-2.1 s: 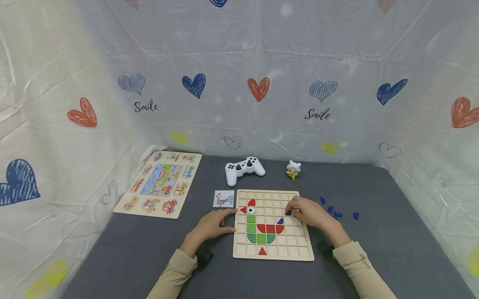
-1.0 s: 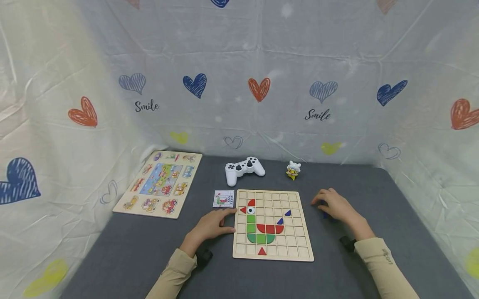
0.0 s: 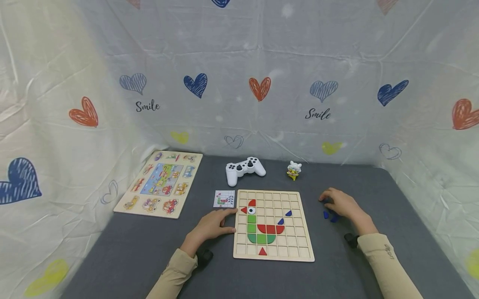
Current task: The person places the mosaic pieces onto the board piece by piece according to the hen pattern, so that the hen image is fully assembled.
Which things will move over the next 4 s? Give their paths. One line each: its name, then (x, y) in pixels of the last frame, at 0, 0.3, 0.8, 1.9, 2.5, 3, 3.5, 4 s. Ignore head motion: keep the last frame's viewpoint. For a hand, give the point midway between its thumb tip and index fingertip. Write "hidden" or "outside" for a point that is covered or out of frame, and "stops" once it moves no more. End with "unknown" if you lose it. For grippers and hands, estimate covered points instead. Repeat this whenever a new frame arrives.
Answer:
small blue mosaic piece: (324, 201) (324, 202) (320, 203) (302, 209) (293, 217) (290, 222) stops
right hand: (322, 204) (322, 205) (319, 205) (299, 212) (291, 220) (287, 224) (288, 225) (293, 226)

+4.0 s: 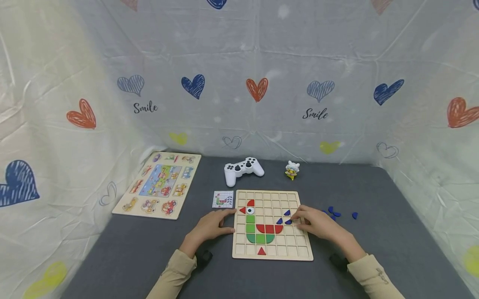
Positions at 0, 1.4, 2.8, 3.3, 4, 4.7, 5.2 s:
small blue mosaic piece: (324, 213) (325, 214) (301, 223) (293, 227) (289, 232) stops
right hand: (292, 225) (321, 217) (298, 225) (290, 230) (288, 233) (294, 230) (307, 224)

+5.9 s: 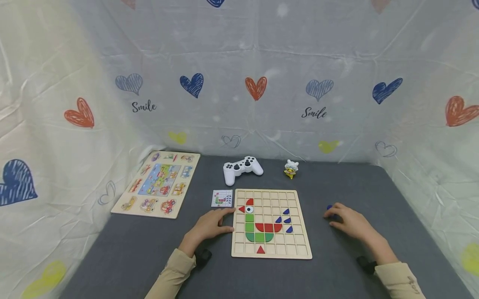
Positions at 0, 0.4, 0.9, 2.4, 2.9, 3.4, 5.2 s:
small blue mosaic piece: hidden (331, 217) (331, 217) (300, 210) (293, 211) stops
right hand: (326, 221) (329, 220) (330, 220) (299, 213) (292, 212) (294, 213) (327, 209)

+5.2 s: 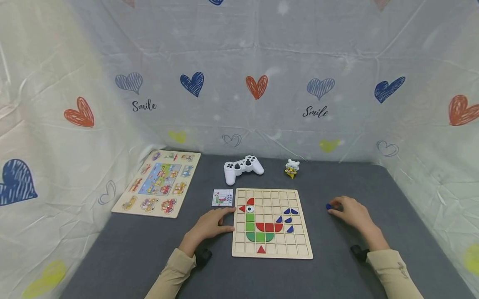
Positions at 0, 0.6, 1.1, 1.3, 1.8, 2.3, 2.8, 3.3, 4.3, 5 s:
small blue mosaic piece: (329, 207) (322, 206) (315, 209) (312, 209) (313, 207) (312, 208) (308, 212) (298, 217) stops
right hand: (328, 209) (321, 208) (315, 211) (312, 211) (312, 209) (310, 210) (306, 213) (296, 219) (298, 220) (324, 214)

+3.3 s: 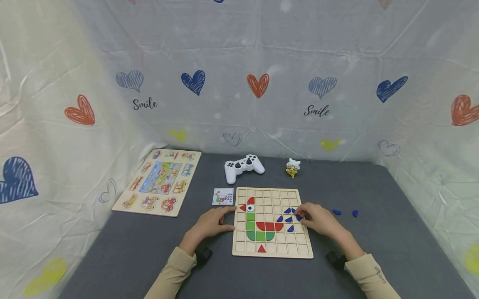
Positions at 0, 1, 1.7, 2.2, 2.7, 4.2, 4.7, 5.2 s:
small blue mosaic piece: (338, 212) (338, 212) (338, 212) (338, 212) (336, 212) (309, 223) (302, 227) (298, 229)
right hand: (297, 219) (298, 219) (325, 213) (335, 214) (335, 214) (307, 225) (301, 229) (298, 230)

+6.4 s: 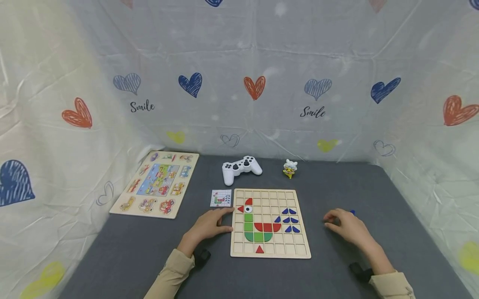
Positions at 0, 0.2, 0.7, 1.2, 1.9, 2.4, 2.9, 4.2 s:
small blue mosaic piece: (352, 212) (352, 212) (352, 212) (352, 213) (345, 212) (335, 214) (321, 219) (301, 236)
right hand: (323, 223) (329, 223) (346, 223) (353, 219) (344, 215) (334, 216) (321, 221) (300, 237)

